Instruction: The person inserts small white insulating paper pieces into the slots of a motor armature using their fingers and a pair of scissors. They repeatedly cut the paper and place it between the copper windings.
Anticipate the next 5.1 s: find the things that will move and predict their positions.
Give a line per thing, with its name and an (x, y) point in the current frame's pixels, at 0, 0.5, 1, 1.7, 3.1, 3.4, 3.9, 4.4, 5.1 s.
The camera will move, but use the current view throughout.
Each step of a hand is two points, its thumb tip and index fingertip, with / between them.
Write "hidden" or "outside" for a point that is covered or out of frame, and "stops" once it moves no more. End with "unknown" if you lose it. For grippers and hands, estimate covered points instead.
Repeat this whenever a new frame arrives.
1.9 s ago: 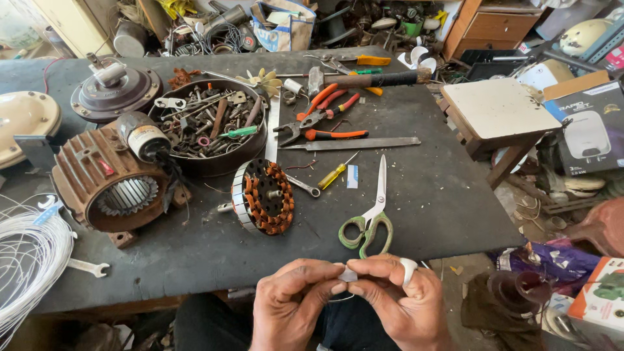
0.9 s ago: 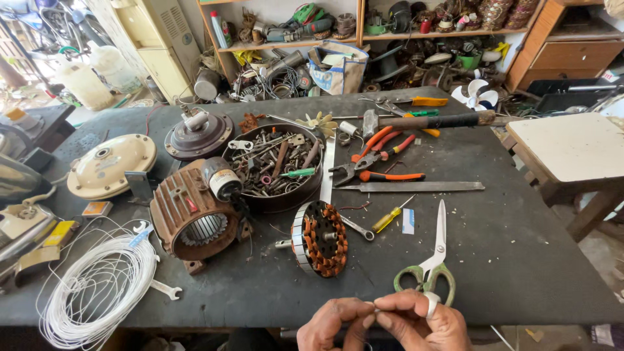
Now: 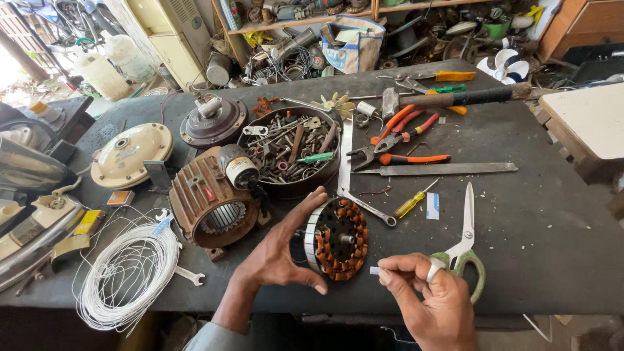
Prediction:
motor armature with copper windings: (336, 239) (319, 265) (314, 259) (313, 259) (310, 263) (309, 266) (308, 266) (307, 264) (309, 252)
small folded white paper piece: (374, 271) (329, 264) (311, 269) (304, 273) (295, 278) (292, 281) (294, 280) (295, 275) hidden
left hand: (323, 295)/(318, 194) (332, 315)/(293, 240) (320, 300)/(288, 236) (317, 301)/(286, 238) (314, 315)/(281, 245) (311, 317)/(279, 247) (311, 319)/(278, 243) (310, 315)/(278, 240) (294, 259)/(287, 222)
right hand: (385, 276)/(382, 267) (339, 267)/(339, 259) (321, 272)/(320, 264) (315, 276)/(312, 272) (309, 282)/(303, 274) (306, 285)/(297, 278) (308, 287)/(295, 271) (306, 276)/(303, 268) (300, 304)/(311, 242)

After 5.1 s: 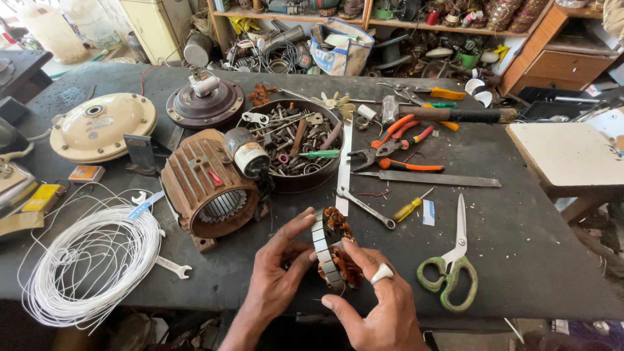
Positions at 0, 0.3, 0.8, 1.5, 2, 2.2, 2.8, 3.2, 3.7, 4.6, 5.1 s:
motor armature with copper windings: (334, 249) (331, 248) (331, 248) (336, 252) (337, 253) (337, 255) (336, 259) (339, 262) (339, 256) (388, 231) (376, 230)
left hand: (316, 255)/(313, 217) (312, 253)/(310, 221) (310, 253)/(309, 220) (312, 256)/(309, 225) (315, 255)/(313, 224) (313, 262)/(311, 227) (313, 263)/(311, 229) (314, 265)/(312, 232) (318, 257)/(315, 227) (371, 239)/(363, 190) (386, 253)/(343, 184)
right hand: (329, 301)/(347, 239) (328, 294)/(341, 244) (328, 293)/(338, 246) (332, 297)/(345, 245) (334, 299)/(340, 249) (337, 303)/(344, 249) (336, 309)/(340, 256) (337, 311)/(345, 262) (336, 303)/(343, 250) (410, 262)/(407, 224) (407, 262)/(407, 213)

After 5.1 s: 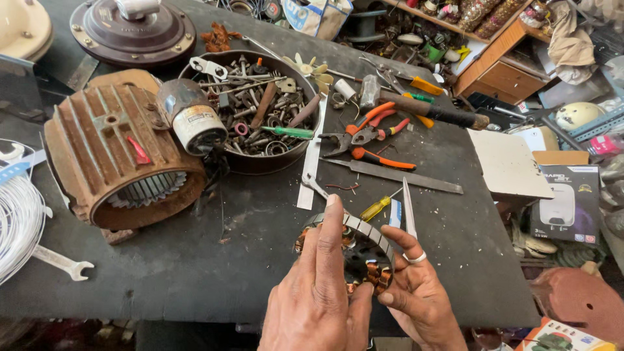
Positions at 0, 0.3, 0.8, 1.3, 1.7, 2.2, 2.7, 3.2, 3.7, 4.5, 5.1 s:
motor armature with copper windings: (353, 255) (351, 256) (348, 243) (326, 236) (297, 258) (287, 270) (283, 272) (288, 276) (297, 267) (299, 295) (295, 284)
green-handled scissors: (409, 219) (409, 219) (409, 219) (409, 219) (409, 219) (409, 219) (409, 219) (409, 219) (409, 219) (480, 301) outside
left hand: (365, 292)/(326, 199) (361, 289)/(319, 198) (343, 258)/(325, 200) (341, 236)/(323, 192) (302, 258)/(297, 216) (284, 271)/(281, 228) (278, 268)/(275, 232) (279, 283)/(278, 239) (284, 322)/(271, 280) outside/(305, 286) outside/(290, 284)
right hand: (381, 294)/(384, 230) (376, 291)/(381, 227) (371, 280)/(372, 227) (353, 271)/(356, 221) (314, 319)/(337, 241) (302, 335)/(319, 275) (294, 332)/(301, 281) (299, 343)/(324, 278) (308, 345)/(336, 274) (415, 331)/(413, 317) outside/(368, 264)

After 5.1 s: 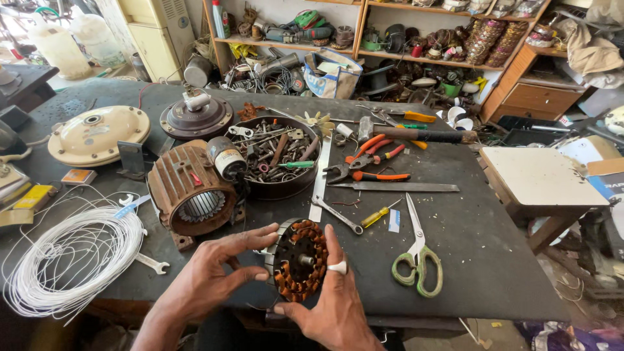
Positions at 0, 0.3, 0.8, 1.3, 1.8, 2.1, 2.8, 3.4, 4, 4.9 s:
motor armature with copper windings: (296, 259) (296, 245) (296, 245) (296, 245) (296, 245) (296, 245) (307, 252) (300, 241) (293, 241) (276, 243)
blue and white paper strip: (394, 220) (394, 220) (394, 220) (394, 220) (393, 214) (391, 267) (377, 270) (363, 272) (312, 231) (284, 239)
steel combination wrench: (337, 214) (337, 214) (329, 243) (330, 253) (330, 253) (330, 253) (328, 243) (360, 226) stops
left hand: (263, 277)/(275, 232) (276, 278)/(275, 240) (273, 292)/(265, 256) (257, 270)/(245, 246) (242, 261)/(238, 248) (256, 233)/(265, 211) (297, 247)/(309, 222) (318, 237)/(302, 235) (296, 255)/(291, 239) (268, 258)/(270, 235)
right hand: (281, 312)/(335, 224) (323, 284)/(318, 193) (338, 249)/(330, 242) (384, 215)/(396, 198) (395, 212)/(393, 205) (393, 260)/(386, 253) (362, 275)/(355, 262) (378, 270)/(373, 262) (334, 230)/(332, 221) (300, 231)/(301, 228)

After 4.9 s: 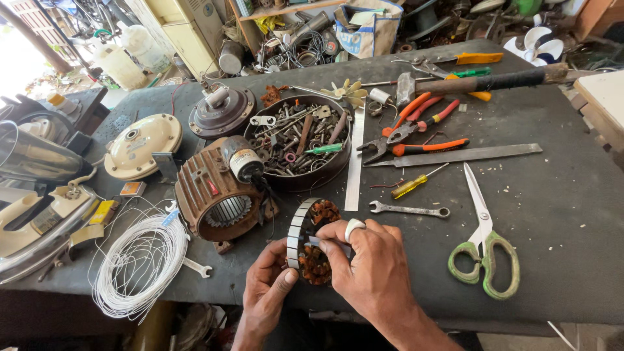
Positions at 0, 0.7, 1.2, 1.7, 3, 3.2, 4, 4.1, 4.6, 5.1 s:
motor armature with copper windings: (312, 240) (307, 246) (305, 247) (305, 245) (349, 237) (357, 234) stops
blue and white paper strip: (316, 241) (302, 258) (300, 257) hidden (390, 251) (441, 262) (439, 306) (430, 304) (366, 242) (355, 236)
left hand: (294, 270)/(297, 241) (288, 284)/(289, 250) (286, 285)/(289, 251) (288, 279)/(290, 247) (349, 264)/(340, 232) (354, 249)/(349, 220) (435, 315)/(435, 291) (424, 313)/(422, 290) (343, 255)/(345, 237) (341, 246)/(338, 237)
right hand: (321, 243)/(322, 238) (310, 254)/(307, 249) (307, 254)/(303, 246) (309, 253)/(298, 253) (401, 255)/(401, 246) (450, 271)/(443, 260) (450, 311)/(457, 285) (442, 309)/(444, 287) (377, 245)/(391, 222) (366, 241)/(378, 220)

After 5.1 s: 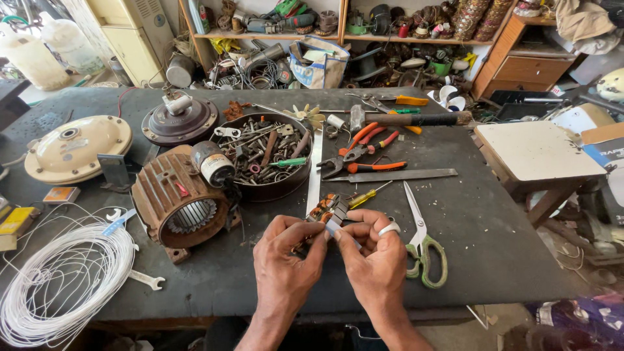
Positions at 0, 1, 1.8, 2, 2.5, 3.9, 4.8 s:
green-handled scissors: (420, 236) (433, 256) (425, 283) (419, 274) (412, 276) (465, 293) (480, 226)
blue and white paper strip: (332, 227) (420, 244) (428, 213) (424, 213) hidden (449, 242) (397, 306)
left hand: (322, 234)/(319, 226) (409, 245)/(400, 233) (417, 213)/(409, 205) (414, 211)/(405, 205) (406, 215)/(399, 210) (448, 245)/(444, 238) (391, 307)/(384, 293)
right hand: (340, 233)/(350, 216) (451, 297)/(460, 282) (426, 310)/(430, 318) (415, 297)/(419, 310) (407, 295)/(412, 312) (468, 323)/(479, 314) (401, 315)/(398, 292)

